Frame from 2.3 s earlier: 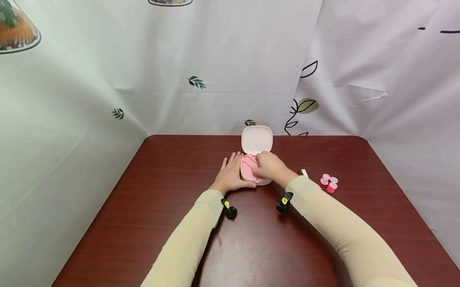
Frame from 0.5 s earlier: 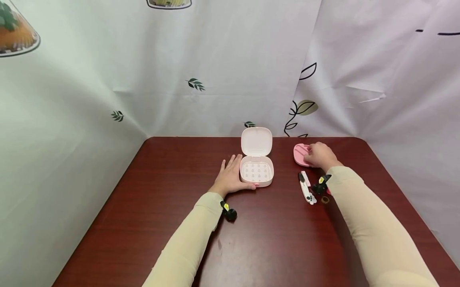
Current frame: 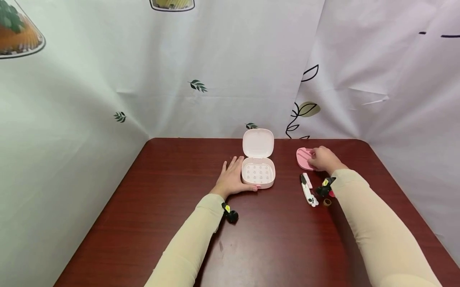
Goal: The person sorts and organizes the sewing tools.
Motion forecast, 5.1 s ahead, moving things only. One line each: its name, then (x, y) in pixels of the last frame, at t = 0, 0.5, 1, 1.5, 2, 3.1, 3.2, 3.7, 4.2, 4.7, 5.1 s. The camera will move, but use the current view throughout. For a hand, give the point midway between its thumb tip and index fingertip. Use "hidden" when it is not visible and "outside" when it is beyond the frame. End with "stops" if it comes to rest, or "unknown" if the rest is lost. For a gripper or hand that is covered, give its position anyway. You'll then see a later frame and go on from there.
pink thread spool: hidden (329, 181) (329, 181) (328, 181) (328, 181) (289, 164) (285, 163) (270, 164) (259, 167) (255, 168) (254, 170)
right hand: (312, 157) (314, 155) (325, 176) (325, 181) (327, 180) (289, 160) (284, 160) (268, 160) (257, 164) (253, 166) (252, 169)

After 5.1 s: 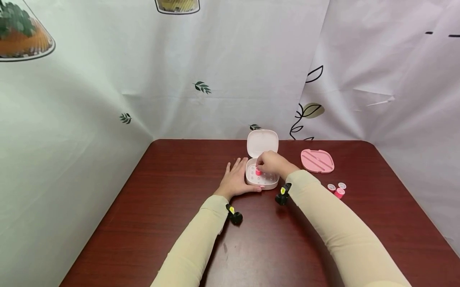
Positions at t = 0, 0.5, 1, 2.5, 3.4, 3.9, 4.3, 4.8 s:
red thread spool: (342, 186) (342, 186) hidden (342, 185) (317, 170) (292, 165) (279, 165) (268, 169)
right hand: (256, 170) (256, 166) (287, 153) (343, 188) (319, 168) (293, 162) (278, 164) (267, 167)

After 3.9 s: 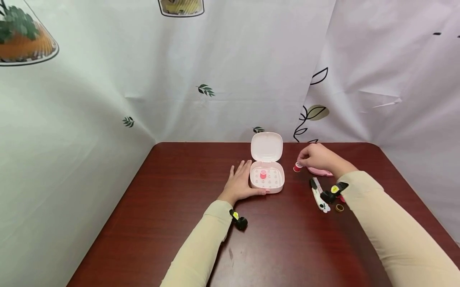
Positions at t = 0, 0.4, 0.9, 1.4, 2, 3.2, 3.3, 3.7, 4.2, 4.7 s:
red thread spool: (297, 168) (284, 168) (272, 172) stops
right hand: (298, 165) (283, 166) (272, 170) (269, 173) (268, 171) (331, 177) (336, 180) (347, 194) (348, 194) unknown

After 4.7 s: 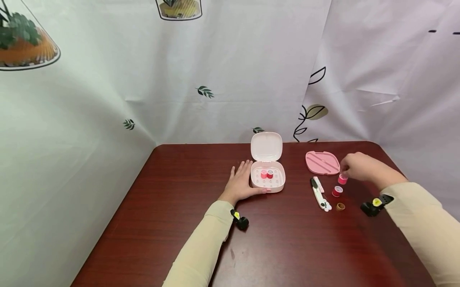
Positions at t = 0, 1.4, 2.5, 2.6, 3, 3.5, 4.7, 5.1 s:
red thread spool: (337, 191) (337, 191) (337, 191) (337, 191) (337, 191) (337, 191) (336, 190) (326, 181)

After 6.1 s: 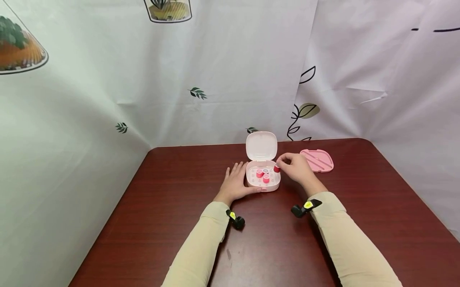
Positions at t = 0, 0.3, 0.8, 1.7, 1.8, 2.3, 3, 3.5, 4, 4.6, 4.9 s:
pink insert tray: (318, 160) (318, 160) (318, 160) (318, 160) (318, 160) (318, 160) (318, 160) (303, 159) (303, 158) (298, 157) (291, 160)
red thread spool: (277, 168) (268, 170) (260, 174) (260, 178) stops
right hand: (277, 163) (266, 164) (258, 169) (256, 174) (256, 175) (256, 172) (301, 146) (312, 156) (311, 155) (304, 154) (297, 157)

